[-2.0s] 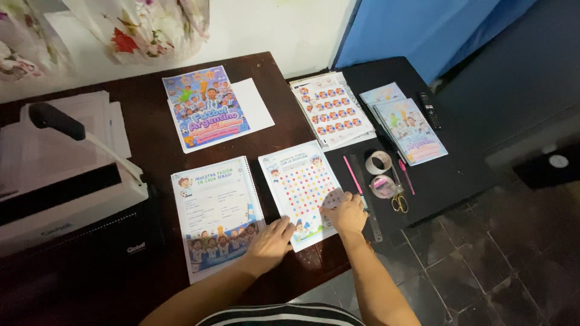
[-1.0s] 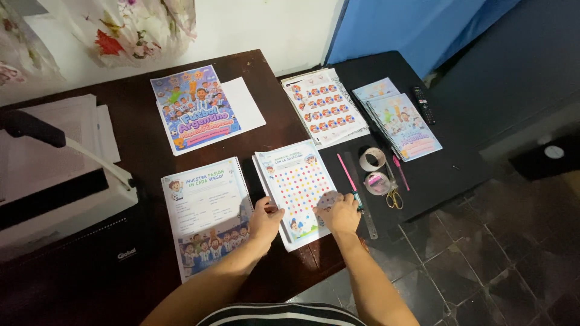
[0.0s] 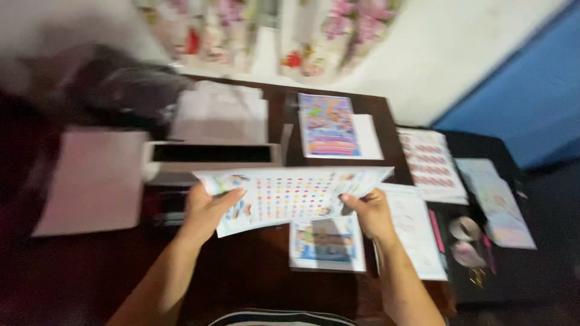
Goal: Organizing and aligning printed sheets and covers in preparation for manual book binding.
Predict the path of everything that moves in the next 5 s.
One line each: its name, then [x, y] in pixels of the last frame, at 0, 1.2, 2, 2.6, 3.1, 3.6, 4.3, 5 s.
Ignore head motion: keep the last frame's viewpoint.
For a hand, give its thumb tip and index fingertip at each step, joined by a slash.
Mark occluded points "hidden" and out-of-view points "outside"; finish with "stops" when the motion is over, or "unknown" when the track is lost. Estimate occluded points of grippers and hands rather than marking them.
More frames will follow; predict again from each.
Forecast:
batch of sheets with colorful word-search page: [288, 197] [250, 195] [249, 234] [241, 219] [229, 215] [225, 216] [219, 221] [221, 218]
binding machine lever with black grip: [287, 131] [287, 131] [287, 131] [287, 131] [287, 131] [287, 131] [307, 189] [301, 193]
left hand: [239, 191]/[238, 177] [210, 204]/[211, 195] [215, 247]/[208, 228] [207, 228]/[196, 207] [222, 240]/[216, 215] [223, 233]/[231, 212] [216, 239]/[225, 218] [222, 247]/[228, 216]
right hand: [348, 200]/[348, 194] [282, 211]/[283, 202] [291, 242]/[307, 222] [282, 225]/[294, 210] [271, 224]/[283, 207] [278, 207]/[292, 201] [306, 193]/[312, 183] [298, 199]/[309, 187]

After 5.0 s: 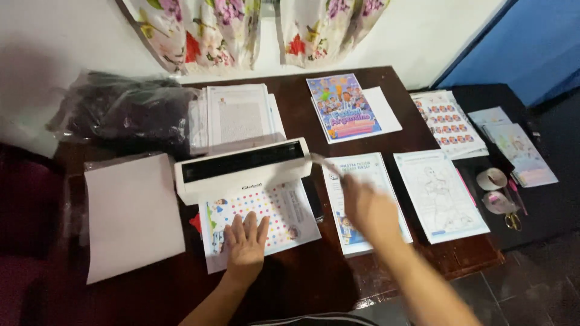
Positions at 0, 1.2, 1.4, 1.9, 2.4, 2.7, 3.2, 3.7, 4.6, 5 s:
batch of sheets with colorful word-search page: [258, 222] [359, 203] [354, 207] [365, 205] stops
batch of footballer coloring sheets: [440, 195] [453, 197] [441, 198] [425, 202] [429, 202] [428, 205] [430, 203] [465, 185] [279, 197] [279, 190]
binding machine lever with black grip: [343, 179] [323, 116] stops
left hand: [267, 250]/[265, 218] [341, 210]/[335, 200] [335, 213]/[326, 204] [394, 234]/[385, 211] [414, 221]/[397, 208] [412, 224]/[401, 216] [419, 224]/[406, 217] [416, 197]/[418, 188] [235, 203]/[229, 196] [235, 203]/[230, 196]
right hand: [342, 186]/[349, 172] [467, 236]/[467, 225] [470, 226]/[474, 219] [442, 222]/[463, 213] [448, 221]/[466, 212] [454, 220]/[457, 217] [456, 216]/[463, 208] [500, 199]/[537, 180] [321, 191]/[323, 184] [315, 194]/[317, 191]

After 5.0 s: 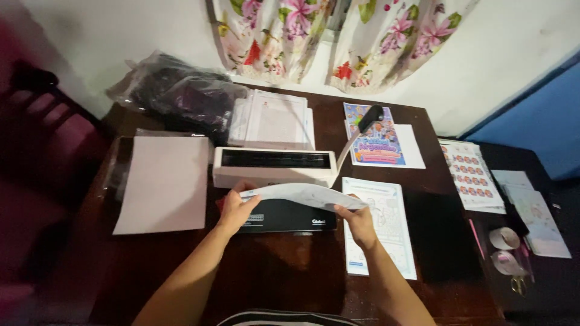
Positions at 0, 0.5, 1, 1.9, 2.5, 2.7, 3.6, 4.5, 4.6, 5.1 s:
batch of footballer coloring sheets: [303, 195] [300, 199] [298, 233] [279, 219] [275, 220] stops
binding machine lever with black grip: [362, 128] [362, 128] [362, 128] [362, 128] [362, 128] [360, 130] [359, 215] [357, 228] [369, 197] [357, 131]
left hand: [260, 197]/[257, 190] [258, 214]/[255, 202] [264, 253]/[258, 241] [275, 238]/[278, 217] [272, 240]/[280, 216] [271, 240]/[277, 218] stops
right hand: [335, 207]/[337, 205] [335, 220]/[336, 216] [339, 239]/[350, 224] [320, 225]/[326, 209] [376, 126]/[390, 110] [358, 105]/[367, 93] [356, 230]/[361, 206] [357, 235]/[362, 220] [367, 207]/[372, 201] [362, 117]/[370, 111]

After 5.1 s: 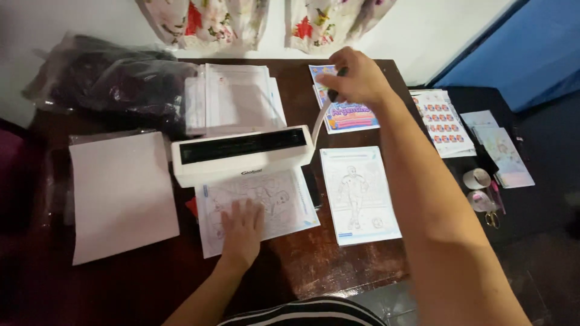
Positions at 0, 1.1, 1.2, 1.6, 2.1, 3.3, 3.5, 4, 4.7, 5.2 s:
batch of footballer coloring sheets: [256, 208] [348, 199] [348, 200] [331, 196] hidden hidden hidden hidden hidden hidden
stack of punched Fútbol Argentino booklet pages: hidden hidden hidden hidden [359, 198] [396, 181] [368, 210] [376, 209] [384, 204] [383, 192]
black back cover sheet: hidden [406, 194] [415, 196] [426, 182] [366, 196] hidden hidden hidden hidden hidden
left hand: [255, 230]/[259, 205] [333, 201]/[322, 192] [333, 202]/[320, 190] [326, 204]/[309, 195] [334, 202]/[320, 194] [342, 170]/[360, 173] [333, 195]/[334, 196] [339, 207]/[336, 193] [347, 197]/[345, 187] [345, 193]/[338, 181]
right hand: [335, 79]/[341, 70] [431, 222]/[452, 218] [444, 217]/[458, 214] [400, 224]/[397, 213] [376, 196]/[384, 190] [420, 212]/[414, 204] [379, 232]/[377, 228] [413, 220]/[430, 205] [414, 219]/[415, 214] [411, 212]/[413, 206]

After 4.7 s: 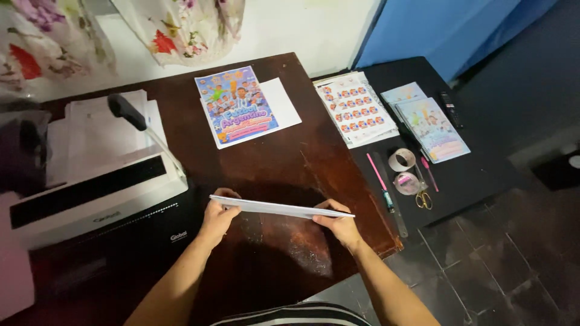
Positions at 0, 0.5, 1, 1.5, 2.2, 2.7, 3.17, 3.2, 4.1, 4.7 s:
stack of punched Fútbol Argentino booklet pages: [281, 207] [280, 194] [180, 198] [96, 217] [151, 219] [129, 199] [71, 193] [73, 194] [1, 192] [130, 198]
left hand: [241, 207]/[236, 197] [235, 204]/[226, 193] [115, 234]/[111, 211] [18, 252]/[10, 229] [98, 235]/[94, 225] [80, 236]/[71, 221] [20, 226]/[18, 210] [22, 223]/[20, 206] outside [94, 219]/[77, 201]
right hand: [315, 218]/[317, 212] [316, 210]/[318, 203] [238, 216]/[233, 199] [158, 231]/[159, 221] [190, 221]/[192, 212] [180, 221]/[183, 207] [121, 218]/[128, 217] [122, 216]/[128, 215] [123, 233]/[130, 205] [153, 211]/[155, 194]

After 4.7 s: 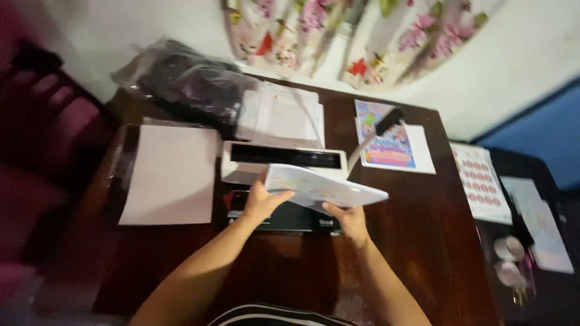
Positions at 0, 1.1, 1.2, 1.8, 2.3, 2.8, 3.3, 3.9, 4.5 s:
stack of punched Fútbol Argentino booklet pages: [317, 188] [320, 183] [320, 184] [320, 177] [311, 178] [316, 180] [317, 183] [286, 145] [280, 162]
left hand: [291, 193]/[282, 174] [292, 187]/[283, 170] [291, 187]/[281, 169] [287, 185]/[281, 170] [287, 186]/[283, 171] [286, 186]/[285, 174] [283, 187]/[282, 173] [275, 177]/[271, 167] [283, 187]/[272, 179]
right hand: [325, 205]/[329, 193] [329, 201]/[332, 191] [329, 199]/[333, 190] [340, 181]/[391, 155] [321, 175]/[342, 134] [329, 199]/[329, 188] [325, 203]/[326, 193] [338, 179]/[335, 170] [317, 189]/[318, 187]

